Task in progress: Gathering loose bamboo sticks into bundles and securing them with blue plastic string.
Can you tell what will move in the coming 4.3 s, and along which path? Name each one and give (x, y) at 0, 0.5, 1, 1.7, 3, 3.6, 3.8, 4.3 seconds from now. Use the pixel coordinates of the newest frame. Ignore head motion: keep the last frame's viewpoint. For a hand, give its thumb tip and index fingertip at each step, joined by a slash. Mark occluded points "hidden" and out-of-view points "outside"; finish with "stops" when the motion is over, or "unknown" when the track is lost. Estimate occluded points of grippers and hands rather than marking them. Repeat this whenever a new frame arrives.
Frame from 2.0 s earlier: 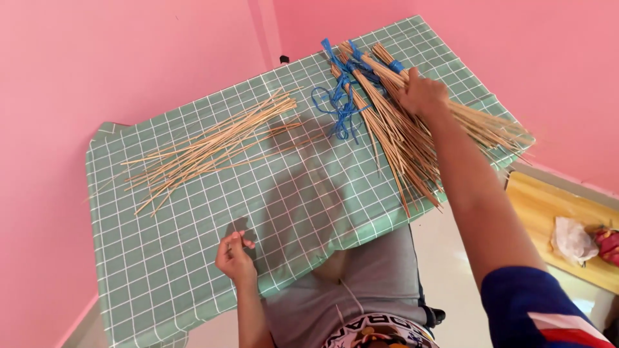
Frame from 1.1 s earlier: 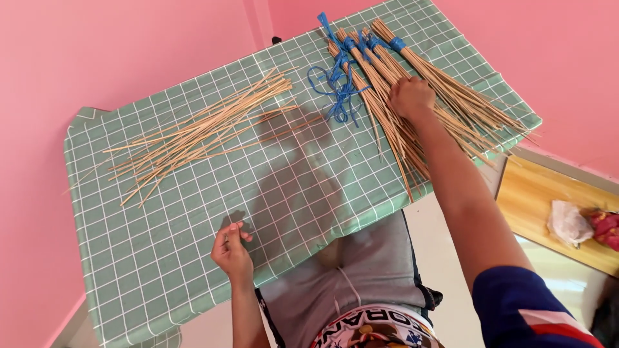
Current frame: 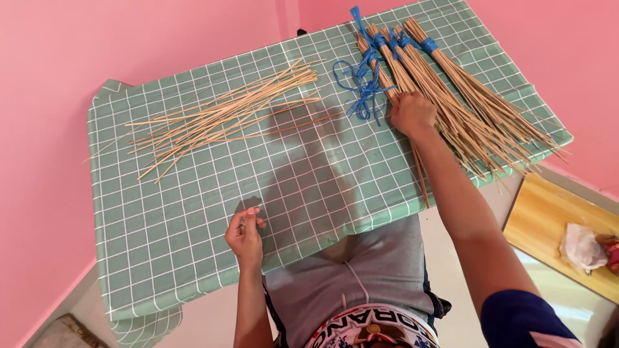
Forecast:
loose blue plastic string: (360, 91) (359, 93) (358, 106) (337, 191) (332, 176) (334, 173) (334, 175) (342, 161)
left hand: (250, 210)/(256, 211) (250, 211)/(256, 211) (250, 209)/(256, 209) (304, 211)/(304, 186) (294, 189)/(291, 181) (306, 192)/(318, 198) (300, 195)/(311, 204) (271, 201)/(295, 205)
right hand: (394, 107)/(404, 102) (377, 112)/(372, 92) (346, 129)/(343, 128) (276, 256)/(272, 253) (326, 218)/(319, 193) (314, 220)/(327, 157) (317, 208)/(312, 203) (380, 147)/(374, 139)

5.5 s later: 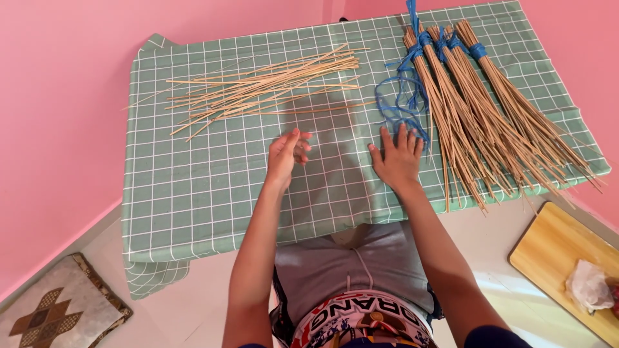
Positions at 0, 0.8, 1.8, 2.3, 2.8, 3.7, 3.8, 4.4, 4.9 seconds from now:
small bunch of bamboo sticks: (314, 110) (314, 110) (279, 119) (285, 111) (263, 145) (282, 144) (282, 143) (275, 145) (273, 148)
left hand: (296, 128)/(309, 135) (285, 128)/(292, 144) (283, 125)/(289, 143) (288, 127)/(293, 146) (280, 128)/(293, 127) (257, 129)/(284, 132) (257, 129)/(284, 132) (274, 127)/(289, 134) (282, 129)/(299, 138)
right hand: (370, 148)/(383, 130) (315, 108)/(315, 92) (316, 115)/(320, 114) (321, 121)/(316, 112) (306, 143)/(300, 143) (374, 143)/(402, 120) (364, 150)/(391, 123) (343, 166)/(363, 136) (364, 153)/(367, 147)

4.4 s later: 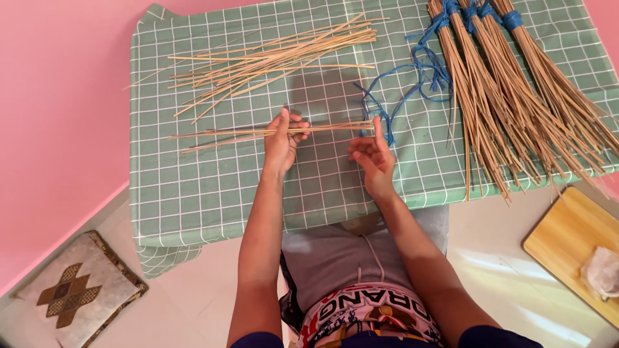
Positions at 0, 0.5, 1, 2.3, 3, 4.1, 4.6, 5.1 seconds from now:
small bunch of bamboo sticks: (282, 131) (280, 135) (271, 130) (258, 132) (266, 136) (257, 135) (249, 139) (254, 139)
left hand: (281, 110)/(298, 118) (290, 113)/(308, 123) (270, 109)/(295, 111) (283, 111)/(305, 108) (291, 114)/(310, 113) stops
right hand: (355, 153)/(378, 120) (378, 139)/(382, 132) (379, 70)/(392, 49) (340, 120)/(338, 115) (361, 128)/(365, 115) (353, 129)/(354, 126) (330, 55)/(329, 42) (324, 68)/(310, 42)

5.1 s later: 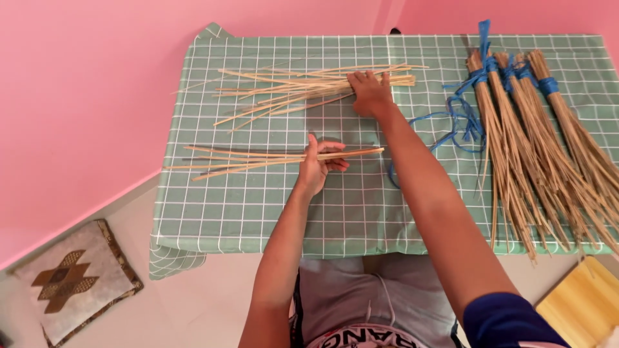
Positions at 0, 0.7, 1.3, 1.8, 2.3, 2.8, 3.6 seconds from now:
pile of loose bamboo sticks: (314, 89) (325, 115) (328, 121) stops
left hand: (308, 136)/(344, 146) (310, 136)/(343, 145) (318, 138)/(333, 144) (315, 139)/(331, 146) (323, 141)/(336, 149) (322, 139)/(334, 150) (334, 145)/(343, 152)
right hand: (359, 102)/(349, 77) (376, 118)/(372, 120) (352, 154)/(355, 142) (391, 169)/(424, 150) (375, 173)/(383, 153) (376, 144)/(381, 140) (418, 134)/(411, 128)

